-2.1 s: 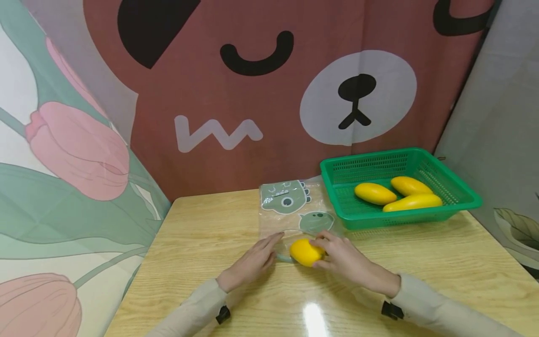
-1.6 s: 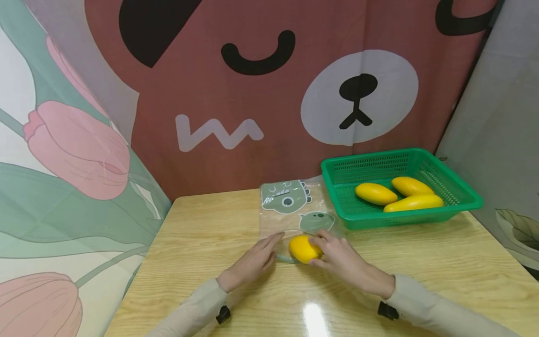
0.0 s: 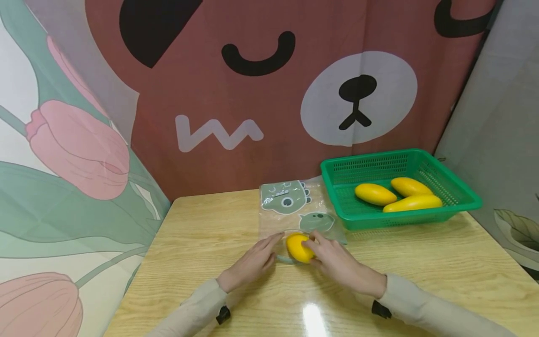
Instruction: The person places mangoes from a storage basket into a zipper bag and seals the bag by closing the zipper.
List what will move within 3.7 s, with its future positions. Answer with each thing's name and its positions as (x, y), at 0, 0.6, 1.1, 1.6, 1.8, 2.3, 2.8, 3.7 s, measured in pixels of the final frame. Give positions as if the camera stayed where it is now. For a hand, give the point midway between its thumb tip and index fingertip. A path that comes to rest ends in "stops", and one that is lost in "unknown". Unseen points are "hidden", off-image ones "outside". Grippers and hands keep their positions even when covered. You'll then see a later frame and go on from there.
yellow mango: (302, 248) (298, 245) (296, 243) (295, 243) (294, 242) (293, 240) stops
right hand: (309, 255) (306, 251) (304, 251) stops

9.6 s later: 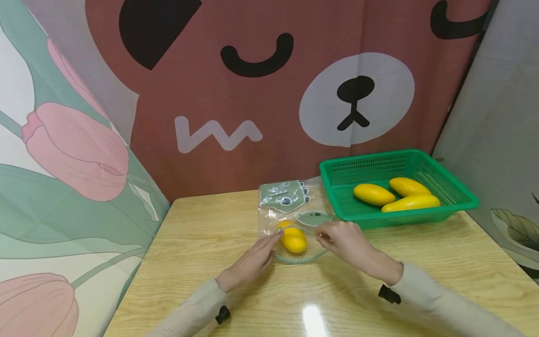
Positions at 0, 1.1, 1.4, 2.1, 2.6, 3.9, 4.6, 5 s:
right hand: (319, 238) (330, 225) (333, 219) (342, 211) (347, 209) (359, 200) (368, 197) (372, 196)

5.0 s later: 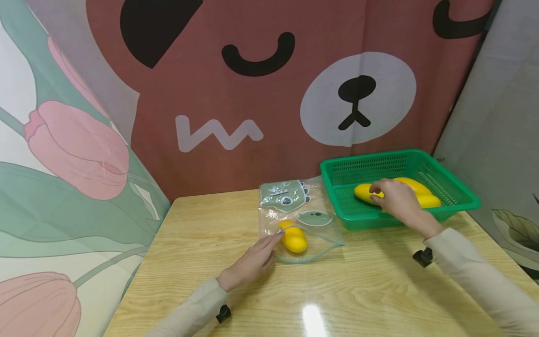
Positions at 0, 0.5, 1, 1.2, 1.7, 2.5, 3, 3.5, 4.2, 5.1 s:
yellow mango: (422, 202) (422, 202) (422, 202) (422, 202) (422, 202) (422, 202) (422, 202) (422, 202) (409, 204) (407, 204)
right hand: (373, 196) (381, 195) (388, 194) (391, 194) (395, 195) (406, 197) (408, 198) (410, 201) stops

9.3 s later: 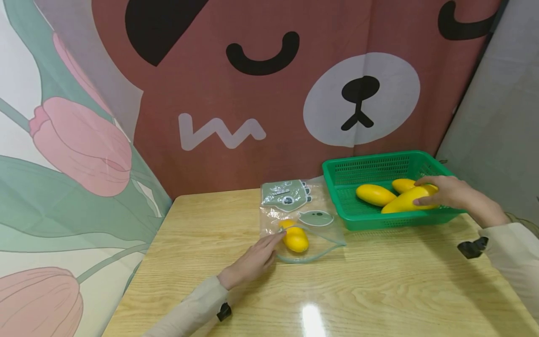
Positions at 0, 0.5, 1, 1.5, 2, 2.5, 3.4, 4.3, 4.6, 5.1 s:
yellow mango: (411, 199) (408, 199) (407, 198) (407, 196) (404, 195) (402, 192) (397, 192) (391, 194) stops
right hand: (419, 194) (417, 192) (416, 191) (416, 188) (413, 187) (411, 185) (406, 187) (400, 189) stops

